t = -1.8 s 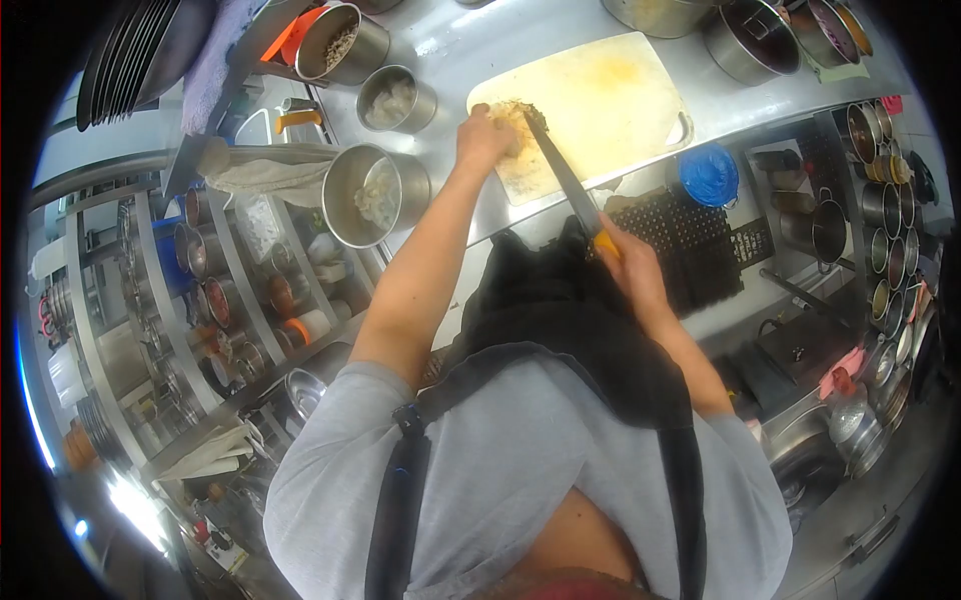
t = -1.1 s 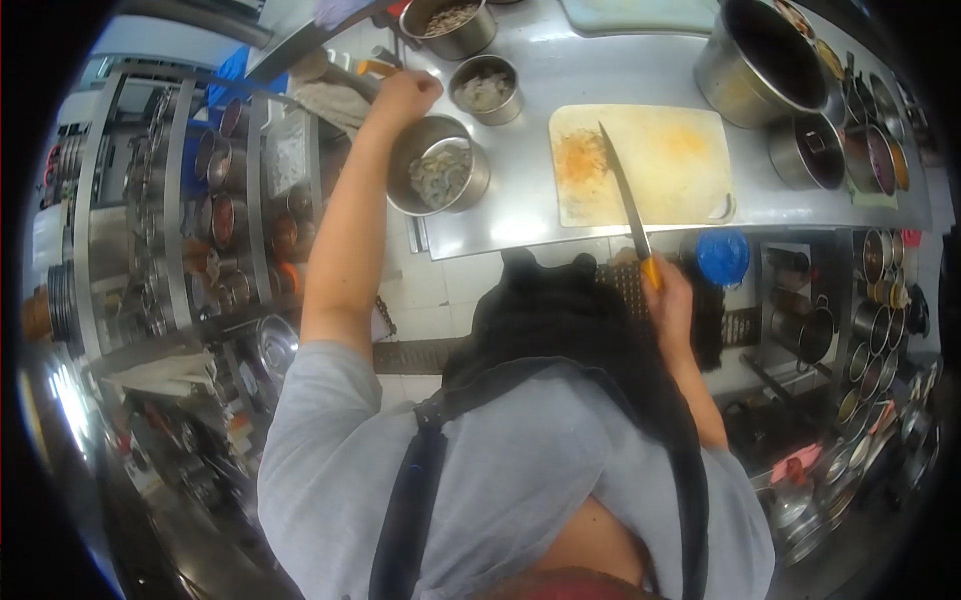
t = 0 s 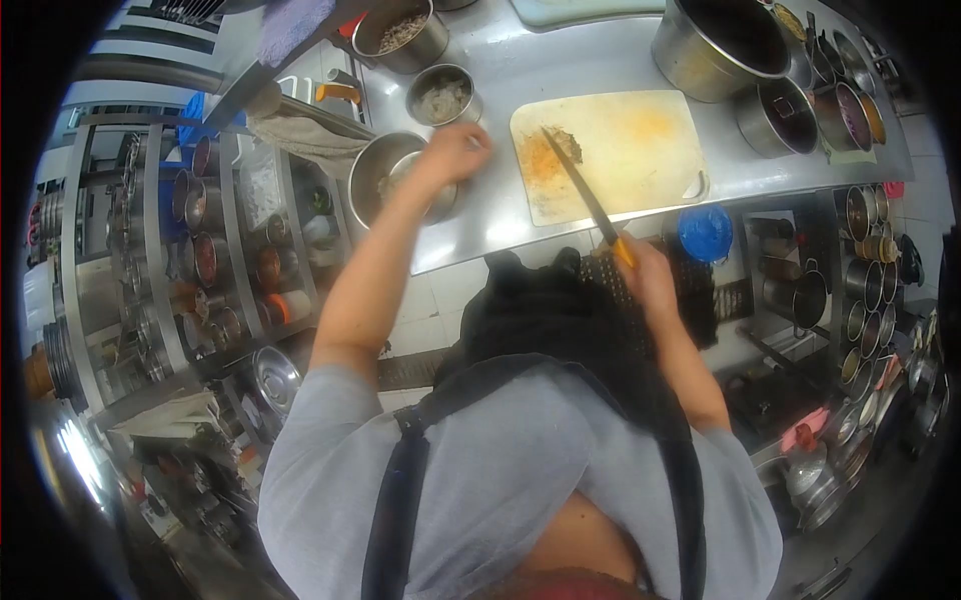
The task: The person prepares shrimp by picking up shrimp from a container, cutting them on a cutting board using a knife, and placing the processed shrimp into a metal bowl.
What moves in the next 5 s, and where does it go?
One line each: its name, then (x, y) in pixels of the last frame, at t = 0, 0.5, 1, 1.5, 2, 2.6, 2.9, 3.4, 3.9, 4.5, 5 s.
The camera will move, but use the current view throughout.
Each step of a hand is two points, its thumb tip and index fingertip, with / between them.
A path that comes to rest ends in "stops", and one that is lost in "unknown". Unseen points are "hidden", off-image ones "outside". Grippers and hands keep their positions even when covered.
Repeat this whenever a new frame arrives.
chef's knife with orange handle: (592, 202) (591, 218) (585, 221) (579, 224) (594, 225) (593, 219) (594, 218) (607, 216) (598, 214) (588, 220) (581, 225)
raw peeled shrimp: (475, 142) (543, 146) (538, 148) (539, 155) (544, 139) hidden hidden hidden hidden hidden hidden
raw peeled shrimp: hidden hidden hidden hidden hidden hidden hidden hidden (395, 144) (539, 145) (535, 145)
left hand: (487, 150)/(483, 148) (547, 158)/(543, 151) (537, 163)/(541, 151) (543, 162)/(541, 151) (544, 143)/(534, 127) (406, 119)/(404, 115) (421, 176)/(420, 162) (419, 180)/(416, 157) (399, 152)/(393, 139) (533, 154)/(534, 149) (535, 158)/(536, 151)
right hand: (620, 259)/(624, 231) (601, 262)/(608, 229) (595, 263)/(601, 231) (586, 269)/(594, 236) (605, 275)/(614, 241) (608, 273)/(619, 241) (614, 269)/(620, 239) (624, 263)/(627, 238) (618, 262)/(621, 235) (598, 261)/(606, 230) (590, 265)/(596, 233)

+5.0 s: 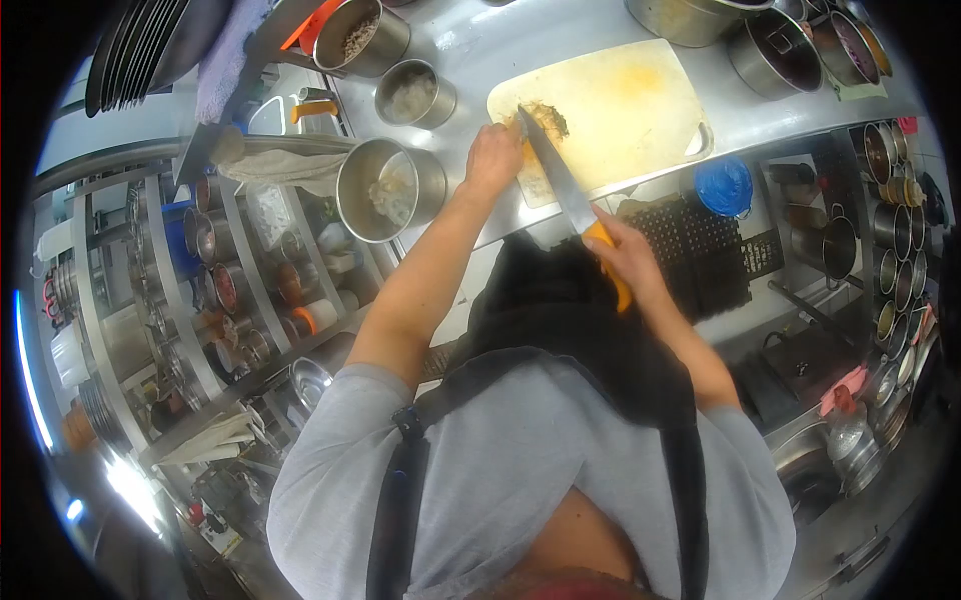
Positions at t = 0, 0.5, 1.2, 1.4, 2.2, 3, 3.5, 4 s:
chef's knife with orange handle: (574, 201) (571, 200) (587, 200) (586, 200) (584, 198) (573, 197) (589, 189) (585, 188)
raw peeled shrimp: (514, 124) (519, 133) (516, 114) (527, 111) (400, 102) hidden hidden hidden
raw peeled shrimp: hidden hidden hidden hidden hidden (397, 196) (499, 102) (524, 119)
left hand: (515, 138)/(516, 130) (522, 137)/(521, 135) (522, 125)/(501, 104) (533, 131)/(515, 103) (378, 95)/(372, 89) (390, 193)/(389, 189) (505, 112)/(502, 106) (530, 133)/(529, 127)
right hand: (589, 243)/(593, 208) (586, 245)/(590, 209) (609, 254)/(612, 217) (608, 253)/(610, 217) (611, 253)/(614, 218) (613, 247)/(609, 218) (614, 238)/(620, 207) (599, 229)/(604, 193)

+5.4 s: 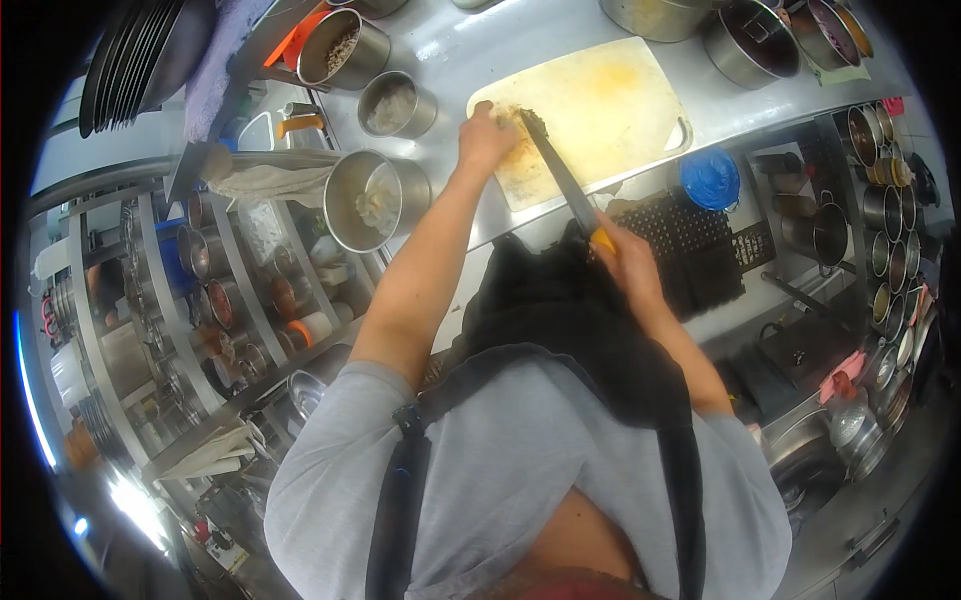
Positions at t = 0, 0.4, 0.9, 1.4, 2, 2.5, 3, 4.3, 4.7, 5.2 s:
chef's knife with orange handle: (575, 198) (569, 192) (567, 194) (565, 184) (564, 196) (553, 202) (550, 204) (559, 197) (556, 196) (558, 187)
raw peeled shrimp: (503, 115) (387, 109) hidden hidden hidden hidden hidden hidden hidden hidden
raw peeled shrimp: hidden hidden hidden (353, 161) (501, 135) (499, 137) (501, 142) hidden hidden hidden
left hand: (505, 124)/(488, 107) (374, 105)/(372, 95) (379, 194)/(380, 191) (355, 160)/(354, 147) (500, 143)/(500, 136) (506, 152)/(504, 141) (506, 149)/(505, 143) (367, 166)/(364, 165) (383, 195)/(384, 191) (388, 202)/(383, 196)
right hand: (598, 248)/(599, 211) (595, 247)/(601, 214) (594, 243)/(598, 211) (599, 234)/(599, 206) (581, 238)/(587, 205) (569, 244)/(573, 208) (568, 249)/(571, 212) (592, 248)/(594, 217) stops

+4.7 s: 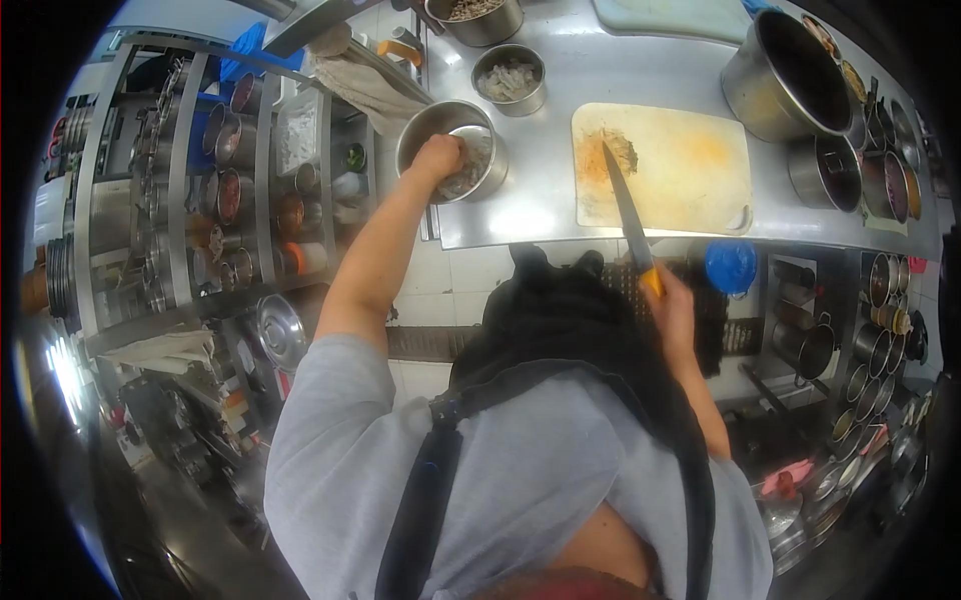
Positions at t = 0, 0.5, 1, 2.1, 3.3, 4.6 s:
raw peeled shrimp: hidden hidden (519, 124) (599, 145) (593, 159) (593, 159)
left hand: (458, 156)/(460, 152) (461, 165)/(456, 156) (533, 132)/(524, 122) (603, 167)/(604, 162) (586, 165)/(579, 164) (406, 322)/(406, 316)
right hand: (644, 284)/(656, 261) (648, 288)/(659, 262) (661, 277)/(670, 251) (631, 271)/(644, 240) (638, 275)/(652, 245) (643, 273)/(657, 241)

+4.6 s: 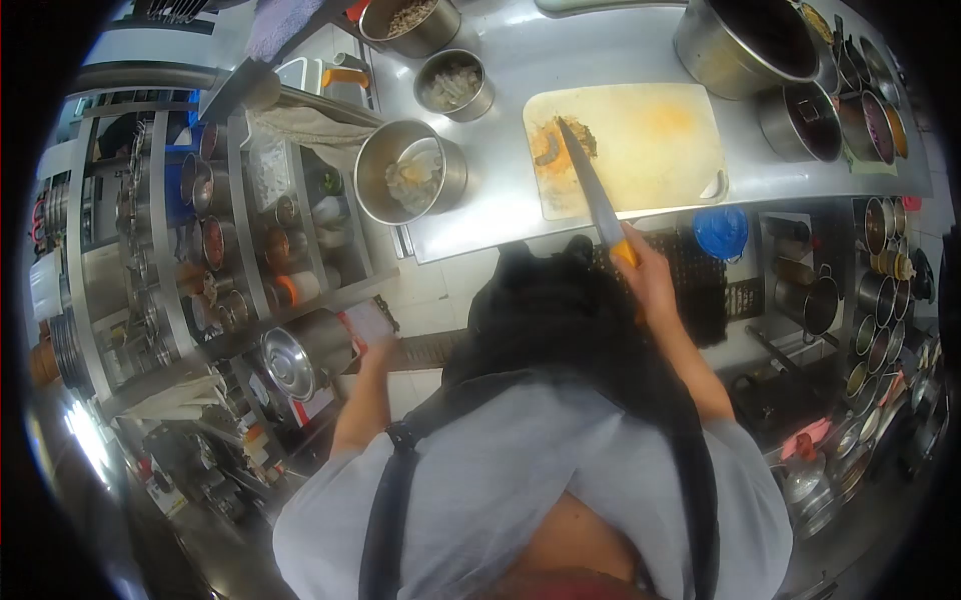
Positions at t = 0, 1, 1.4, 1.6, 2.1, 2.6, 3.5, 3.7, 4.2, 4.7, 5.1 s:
chef's knife with orange handle: (599, 208) (594, 228) (589, 217) (604, 220) (609, 216) (604, 212) (604, 213) (602, 212) (613, 215) (593, 226) (592, 236)
raw peeled shrimp: (548, 151) (553, 149) (552, 154) (555, 153) (521, 114) hidden hidden hidden hidden hidden hidden
raw peeled shrimp: hidden hidden hidden hidden hidden hidden hidden (412, 149) (547, 150) (547, 155) (553, 163)
left hand: (399, 338)/(398, 332) (553, 160)/(553, 150) (557, 159)/(553, 158) (556, 156)/(551, 158) (523, 118)/(518, 108) (421, 169)/(420, 161) (427, 172)/(423, 168) (420, 157)/(412, 151) (547, 160)/(549, 148) (550, 164)/(554, 153) (556, 165)/(555, 158)
right hand: (615, 260)/(626, 225) (602, 271)/(610, 236) (597, 261)/(606, 226) (612, 268)/(622, 235) (621, 272)/(631, 237) (621, 269)/(629, 234) (622, 267)/(630, 232) (620, 271)/(627, 234) (627, 262)/(637, 228) (600, 272)/(608, 240) (601, 282)/(610, 248)

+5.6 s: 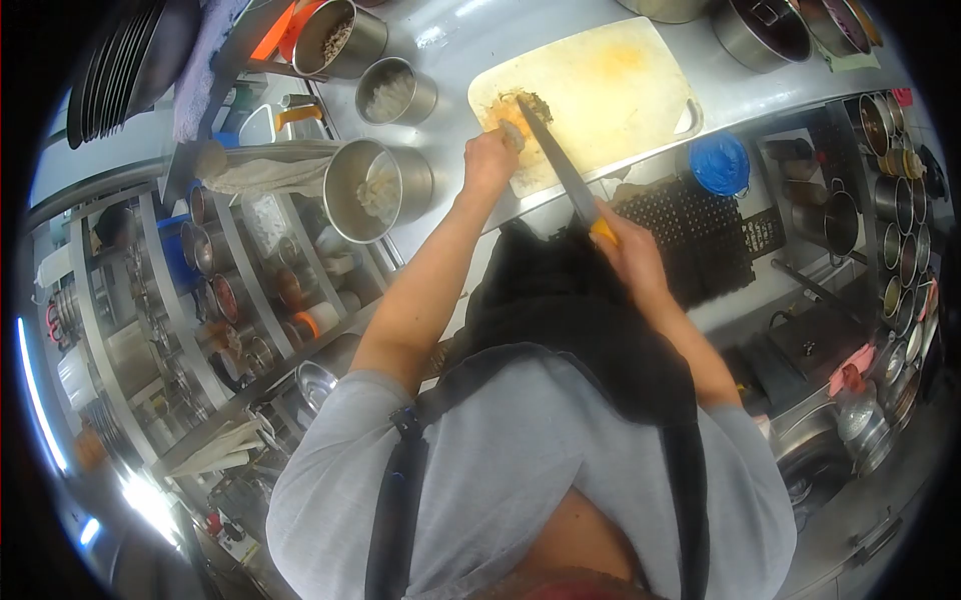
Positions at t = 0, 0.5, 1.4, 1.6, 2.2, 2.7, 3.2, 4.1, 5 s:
raw peeled shrimp: (512, 133) (469, 96) (388, 98) hidden hidden hidden hidden hidden hidden
left hand: (509, 136)/(507, 138) (473, 107)/(463, 92) (375, 105)/(375, 104) (369, 103)/(369, 102) (370, 108)/(372, 105) (378, 106)/(376, 104) (358, 100)/(356, 97) (326, 106)/(322, 107) (362, 93)/(357, 95)

